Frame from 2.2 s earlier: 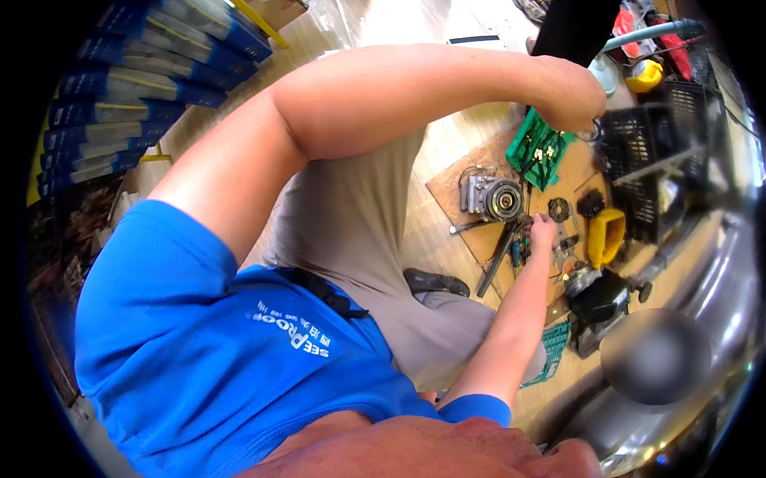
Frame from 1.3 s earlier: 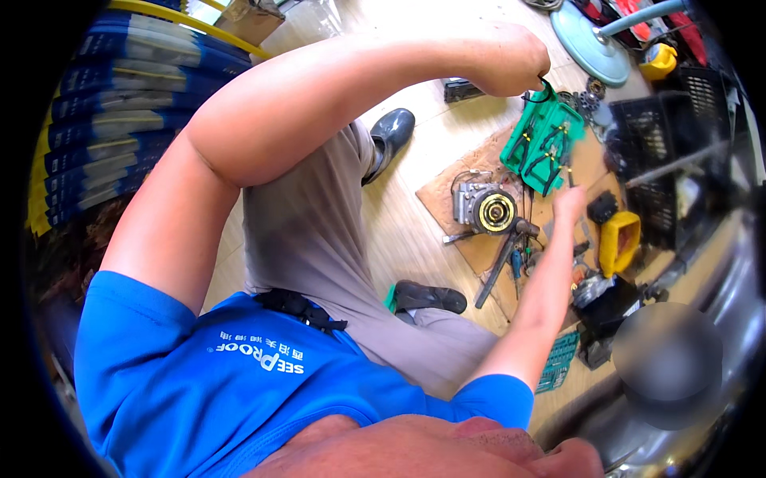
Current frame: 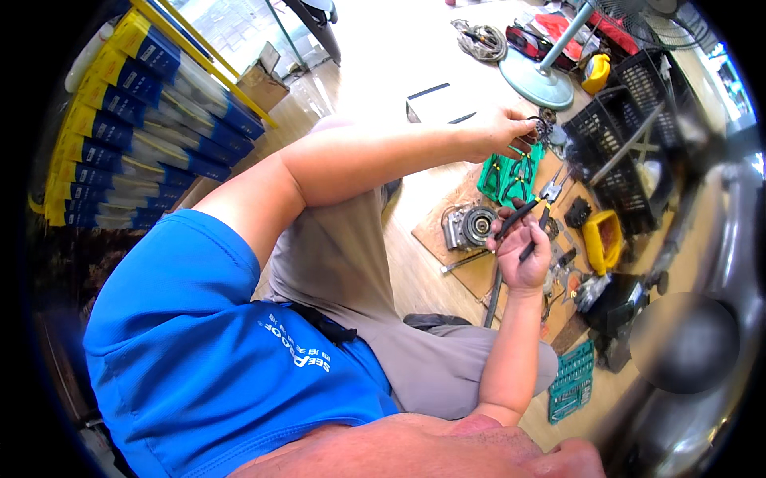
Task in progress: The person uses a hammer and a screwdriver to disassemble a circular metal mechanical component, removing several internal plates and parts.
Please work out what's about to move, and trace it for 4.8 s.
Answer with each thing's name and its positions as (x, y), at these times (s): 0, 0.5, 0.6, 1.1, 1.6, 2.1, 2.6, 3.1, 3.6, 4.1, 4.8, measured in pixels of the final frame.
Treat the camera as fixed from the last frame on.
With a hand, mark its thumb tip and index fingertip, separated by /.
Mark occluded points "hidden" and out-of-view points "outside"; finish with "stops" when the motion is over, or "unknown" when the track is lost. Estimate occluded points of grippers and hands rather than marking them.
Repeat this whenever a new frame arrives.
black-handled snap ring pliers: (537, 209) (519, 197) (519, 197) (522, 202) (514, 201) stops
thin black snap ring: (535, 129) (537, 129) (537, 131) (538, 135) (540, 138) (543, 146) stops
left hand: (534, 124)/(536, 136) (532, 125)/(537, 131) (534, 128)/(537, 135) (537, 132)/(539, 138) (539, 133)/(540, 139) (542, 140)/(544, 148) (543, 141)/(544, 147) (544, 142)/(545, 148) (542, 142)/(542, 149) (543, 142)/(543, 149) (541, 145)/(549, 145)
right hand: (536, 225)/(517, 200) (519, 224)/(492, 199) (520, 224)/(492, 201) (516, 230)/(495, 197) (515, 244)/(494, 193) (510, 247)/(487, 198) (511, 245)/(489, 197) (510, 239)/(490, 197) (510, 239)/(491, 197) (516, 236)/(494, 196) (510, 232)/(497, 198)

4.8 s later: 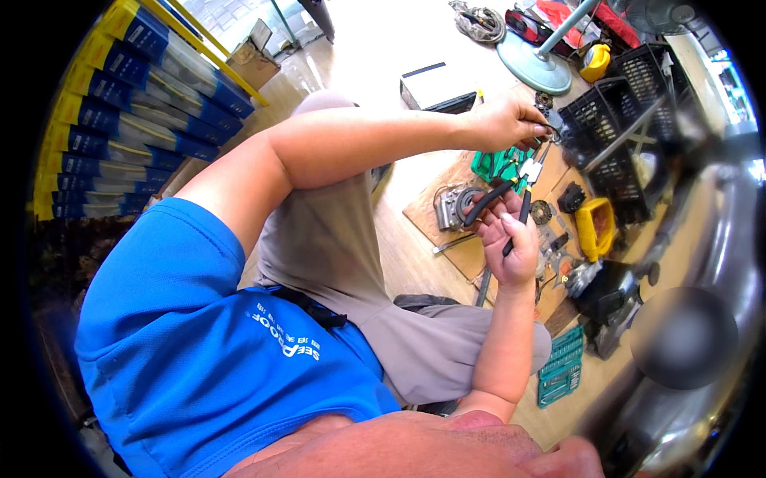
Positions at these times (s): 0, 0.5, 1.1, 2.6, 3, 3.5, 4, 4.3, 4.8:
black-handled snap ring pliers: (522, 186) (531, 193) (532, 197) (536, 214) (528, 214) (525, 217) (511, 214) (509, 211) (498, 209)
thin black snap ring: (548, 134) (565, 138) (558, 133) hidden hidden hidden hidden hidden hidden
left hand: (542, 131)/(549, 131) (544, 144)/(556, 136) (542, 139)/(549, 134) (512, 226)/(528, 215) (502, 229)/(518, 217) (494, 218)/(511, 209) (463, 188)/(472, 180) (464, 187)/(473, 178) (467, 194)/(474, 181)
right hand: (508, 217)/(495, 182) (501, 214)/(535, 188) (504, 217)/(533, 194) (532, 229)/(580, 203) (526, 227)/(563, 202) (517, 216)/(551, 206) (501, 211)/(526, 204) (497, 208)/(520, 200) (485, 210)/(509, 199)

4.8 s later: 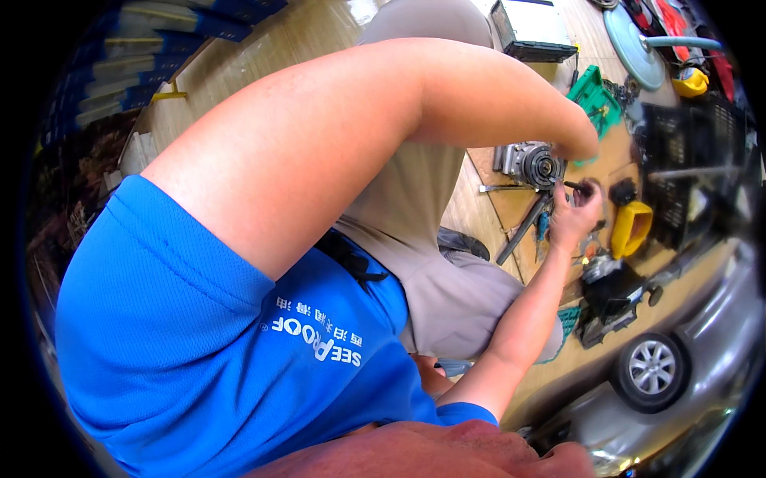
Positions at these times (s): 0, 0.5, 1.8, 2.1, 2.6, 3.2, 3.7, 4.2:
black-handled snap ring pliers: (572, 186) (564, 184) (574, 178) (573, 178) (574, 173) (567, 165) stops
left hand: (547, 156)/(558, 145) (551, 156)/(559, 150) (553, 149)/(557, 149) (553, 147)/(557, 148) (542, 137)/(545, 137) (538, 159)/(532, 149) (540, 153)/(540, 144) (535, 160)/(537, 151)
right hand: (559, 182)/(585, 181) (549, 182)/(579, 177) (562, 178)/(585, 173) (561, 176)/(584, 173) (557, 166)/(577, 162) (553, 159)/(571, 159) stops

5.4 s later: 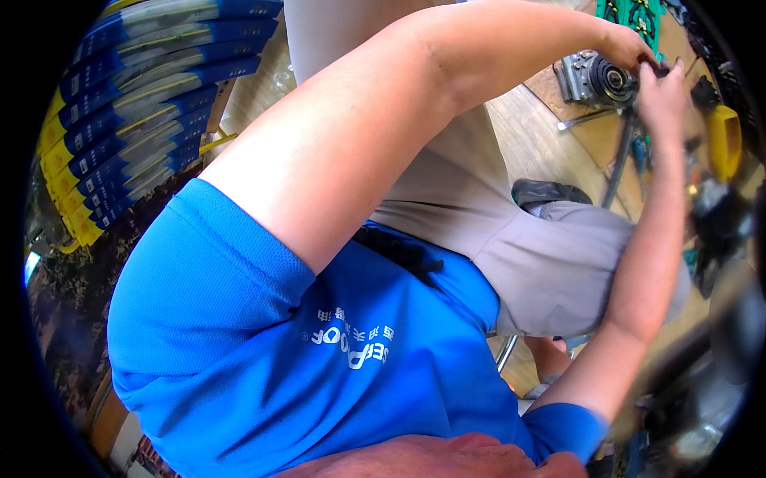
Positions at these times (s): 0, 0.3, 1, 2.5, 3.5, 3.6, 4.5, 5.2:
black-handled snap ring pliers: (656, 68) (660, 73) (665, 69) (711, 173) (677, 81) (668, 56) (649, 33) (649, 33)
left hand: (646, 76)/(659, 71) (658, 83)/(663, 73) (666, 87)/(664, 73) (694, 90)/(697, 62) unknown
right hand: (642, 58)/(675, 58) (648, 69)/(683, 69) (642, 79)/(667, 69) (689, 149)/(694, 152) (673, 94)/(670, 89) (668, 81)/(664, 75) (627, 173)/(632, 173) (640, 155)/(650, 162)

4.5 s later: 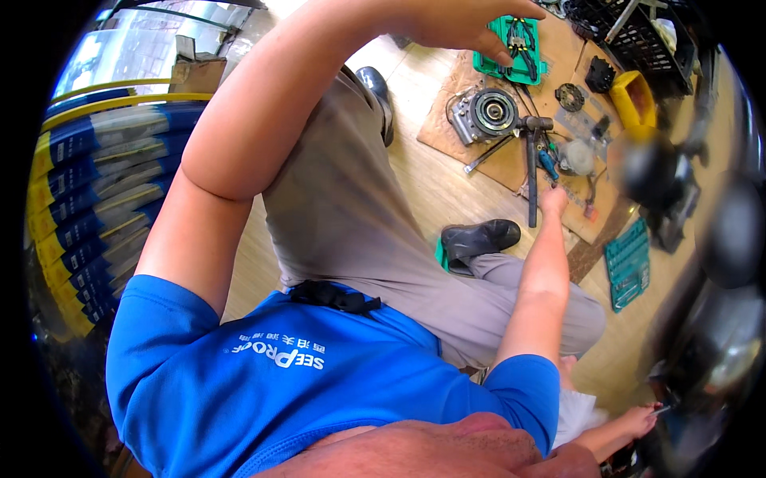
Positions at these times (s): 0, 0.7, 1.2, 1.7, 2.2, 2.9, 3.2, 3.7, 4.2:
blue-handled screwdriver: (551, 170) (552, 159) (547, 147) (535, 131) (534, 132) (524, 115) (527, 113) (534, 124) (517, 121)
left hand: (504, 55)/(538, 13) (488, 56)/(508, 29) (472, 110)/(504, 82) (474, 130)/(474, 92) (492, 137)/(484, 93) (492, 139)/(498, 106) (494, 140)/(499, 107) (492, 135)/(494, 106) (489, 136)/(492, 119)
right hand: (548, 185)/(553, 183) (550, 165)/(563, 166) (562, 145)/(573, 139) (546, 120)/(559, 121) (548, 115)/(555, 123) (532, 96)/(546, 107) (540, 97)/(547, 106) (543, 107)/(552, 112) (526, 105)/(539, 108)

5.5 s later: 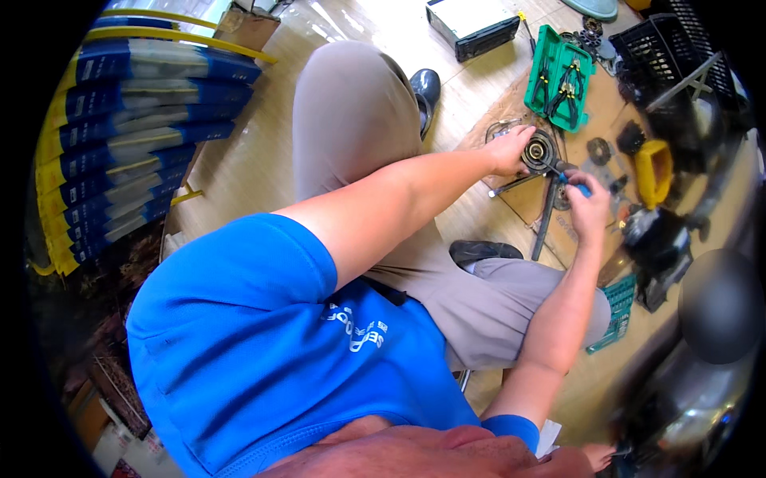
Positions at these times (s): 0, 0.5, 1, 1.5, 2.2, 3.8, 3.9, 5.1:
blue-handled screwdriver: (565, 178) (559, 169) (563, 171) (563, 168) (568, 175) (564, 143) stops
black-handled claw hammer: (548, 209) (548, 209) (548, 209) (548, 209) (548, 209) (554, 195) (554, 196) (648, 273)
left hand: (527, 169)/(535, 124) (527, 170)/(531, 121) (530, 173)/(531, 124) (539, 176)/(525, 122) (539, 181)/(523, 128) (560, 159)/(569, 151) (559, 158)/(568, 150) (552, 160)/(566, 149)
right hand: (571, 182)/(571, 179) (566, 171)/(564, 166) (569, 167)/(572, 164) (571, 162)/(576, 163) (573, 169)/(575, 171) (542, 199)/(549, 200) (542, 199)/(548, 199) (637, 230)/(635, 231)

